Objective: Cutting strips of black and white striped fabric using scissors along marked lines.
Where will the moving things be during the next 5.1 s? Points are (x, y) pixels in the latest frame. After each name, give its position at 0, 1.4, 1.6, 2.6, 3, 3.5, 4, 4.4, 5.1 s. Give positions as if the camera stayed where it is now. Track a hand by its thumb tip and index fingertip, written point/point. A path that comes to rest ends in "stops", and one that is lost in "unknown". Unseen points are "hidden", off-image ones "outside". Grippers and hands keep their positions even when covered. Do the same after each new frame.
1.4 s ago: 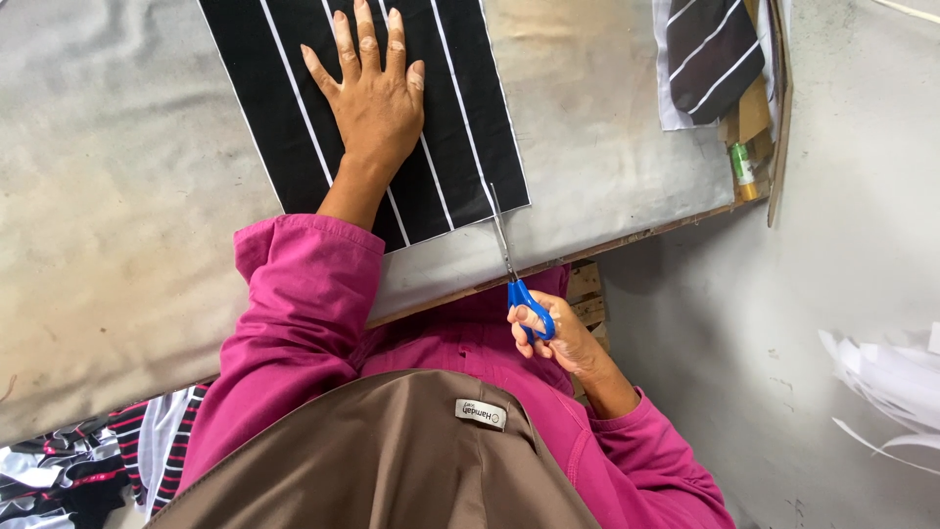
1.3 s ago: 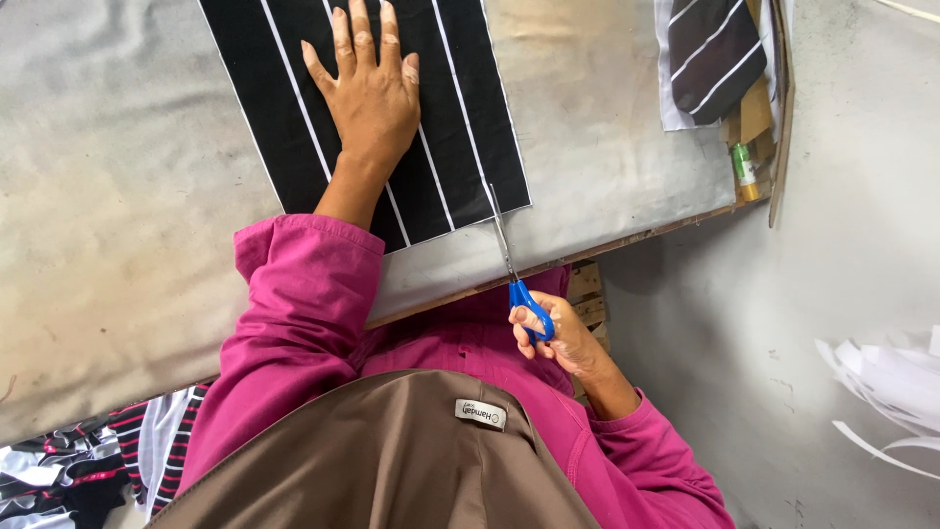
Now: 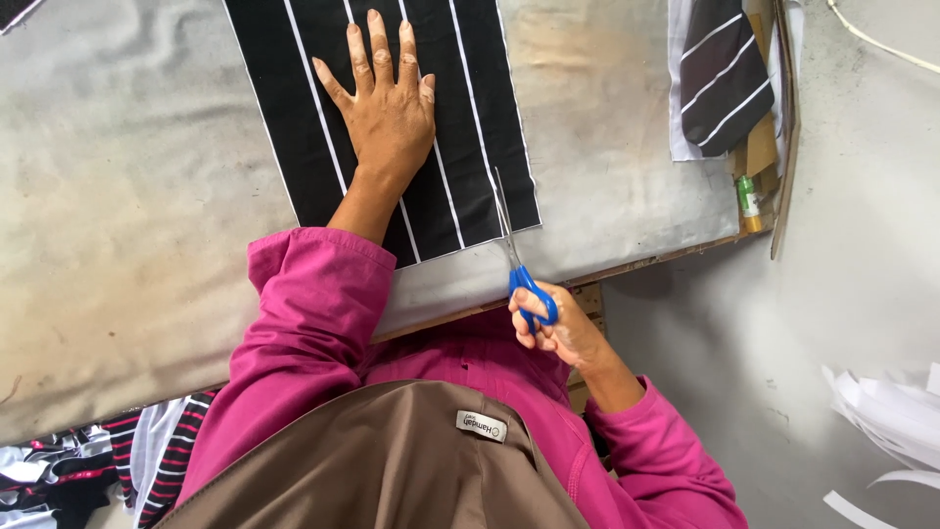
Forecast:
blue-handled scissors: (515, 263) (501, 209) (499, 201) (491, 166) (485, 142) (477, 116) (471, 85) (465, 63) (461, 36)
right hand: (515, 293)/(513, 309) (502, 234)/(500, 258) (497, 225)/(499, 250) (486, 192)/(492, 217) (483, 166)/(486, 198) (473, 140)/(479, 172) (465, 107)/(472, 144) (460, 84)/(465, 126) (456, 62)/(468, 97)

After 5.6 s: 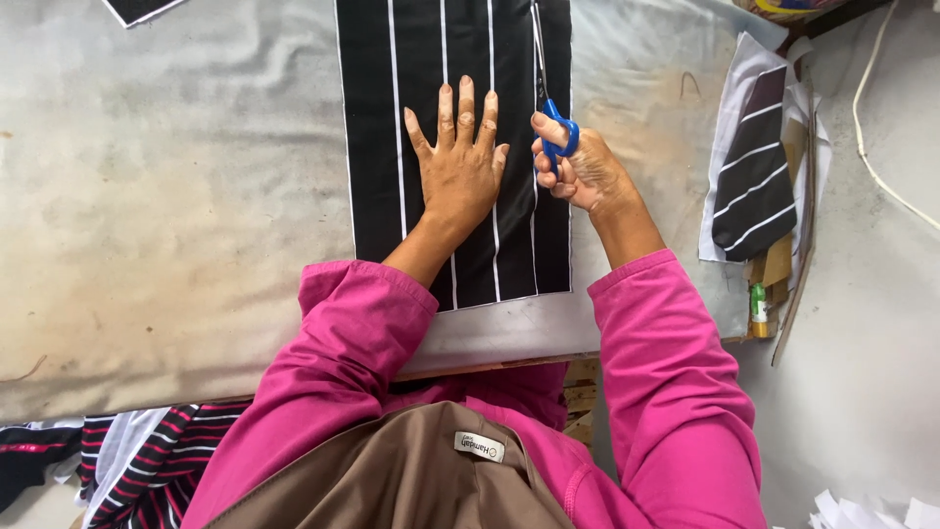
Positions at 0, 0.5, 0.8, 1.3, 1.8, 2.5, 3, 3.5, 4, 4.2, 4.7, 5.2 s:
blue-handled scissors: (543, 94) (552, 68) (632, 97) (662, 93) (679, 91) (552, 338) (511, 384) (551, 406) (490, 395) (495, 380) (502, 374) (491, 372)
black fabric panel with white stripes: (457, 150) (457, 150) (457, 150) (457, 150) (457, 150) (445, 160) (447, 163) (447, 170) (438, 175) stops
black fabric strip: hidden (554, 147) (554, 147) (555, 157) outside hidden hidden hidden hidden hidden hidden hidden
left hand: (505, 147)/(494, 93) (505, 146)/(494, 93) (505, 146)/(492, 96) (547, 165)/(549, 143) outside (488, 187)/(490, 141) (482, 165)/(478, 124) (500, 196)/(488, 139) (521, 247)/(521, 180) (517, 233)/(518, 176) (517, 218)/(519, 168) (491, 168)/(487, 129)
right hand: (534, 112)/(536, 146) (551, 81)/(538, 119) (654, 122)/(594, 130) (681, 126)/(622, 130) (695, 117)/(635, 124) (552, 372)/(542, 373) (519, 426)/(505, 431) (552, 446)/(544, 449) (504, 438)/(479, 440) (508, 428)/(472, 433) (509, 421)/(471, 418) (494, 421)/(468, 421)

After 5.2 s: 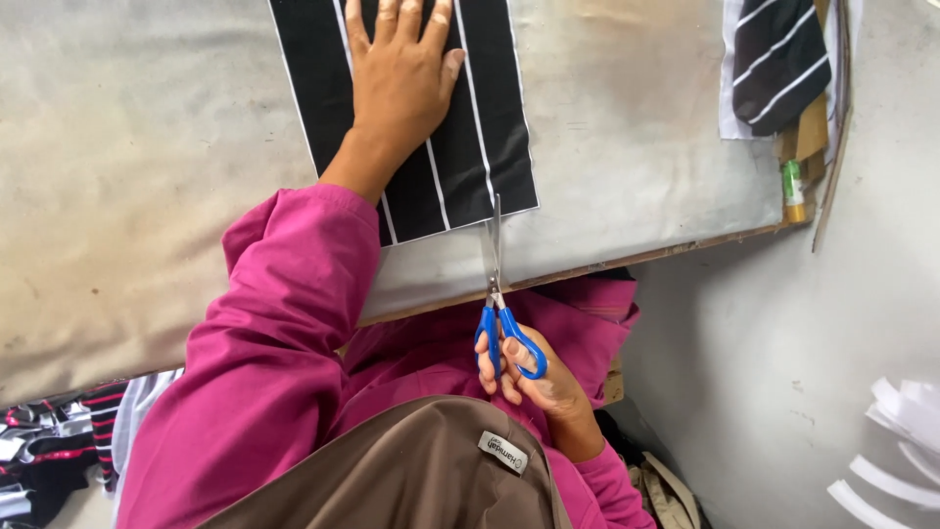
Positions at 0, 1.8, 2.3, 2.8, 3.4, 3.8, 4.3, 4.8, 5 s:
blue-handled scissors: (495, 291) (511, 289) (511, 278) (512, 279) (510, 263) (506, 253) (502, 239) (499, 226) (497, 224)
left hand: (459, 48)/outside (507, 151)/(502, 41) unknown
right hand: (505, 341)/(479, 348) (523, 335)/(496, 344) (518, 322)/(503, 332) (511, 324)/(512, 335) (509, 308)/(509, 318) (501, 293)/(508, 309) (497, 278)/(500, 295) (494, 265)/(496, 286) (493, 262)/(495, 284)

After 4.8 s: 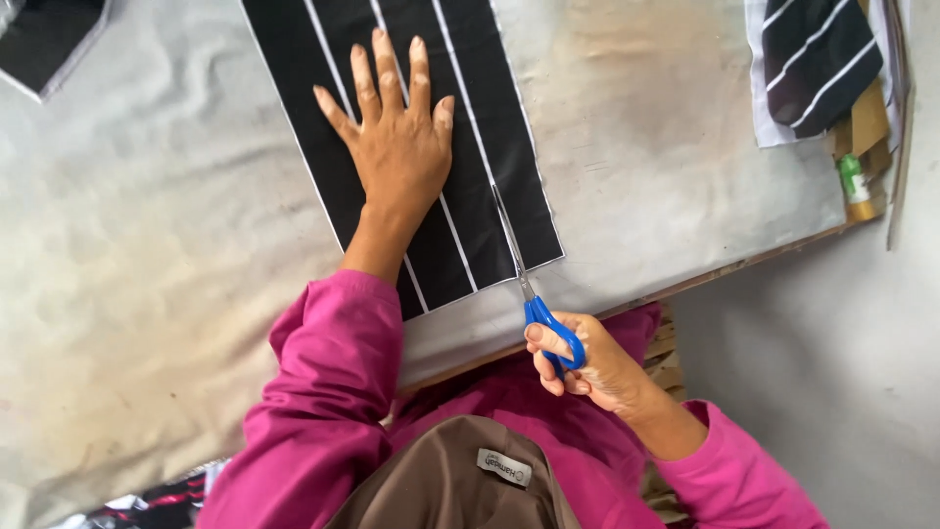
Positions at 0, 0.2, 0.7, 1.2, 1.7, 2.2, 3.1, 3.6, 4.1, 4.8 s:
blue-handled scissors: (529, 289) (527, 288) (525, 281) (520, 262) (514, 241) (505, 219) (495, 195) (488, 172) (478, 143) (467, 122)
right hand: (528, 331)/(533, 349) (527, 328)/(532, 348) (524, 322)/(530, 341) (520, 301)/(528, 321) (512, 278)/(520, 302) (502, 254)/(511, 280) (495, 230)/(503, 260) (486, 203)/(495, 237) (475, 174)/(486, 209) (458, 153)/(474, 183)

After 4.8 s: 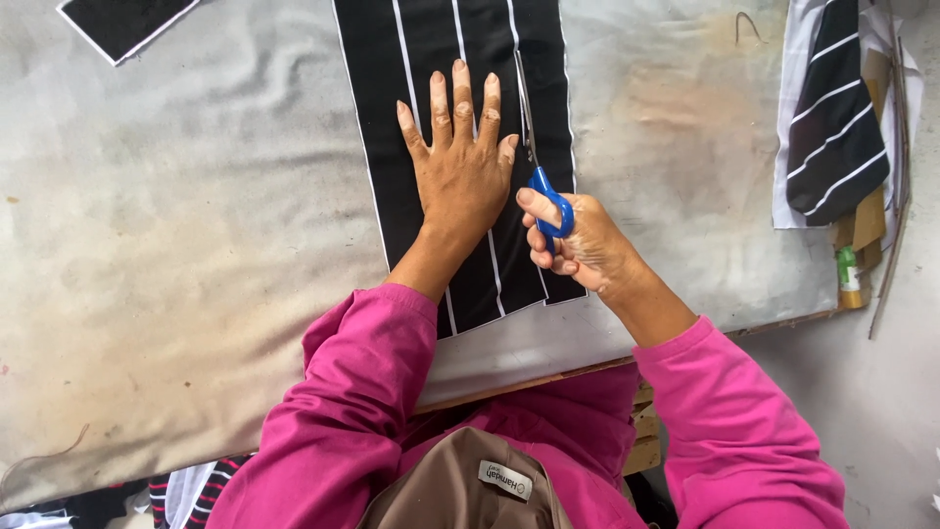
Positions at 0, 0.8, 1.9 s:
blue-handled scissors: (535, 162) (530, 112) (530, 56)
right hand: (520, 189)/(528, 219) (517, 133)/(525, 170) (520, 78)/(530, 121)

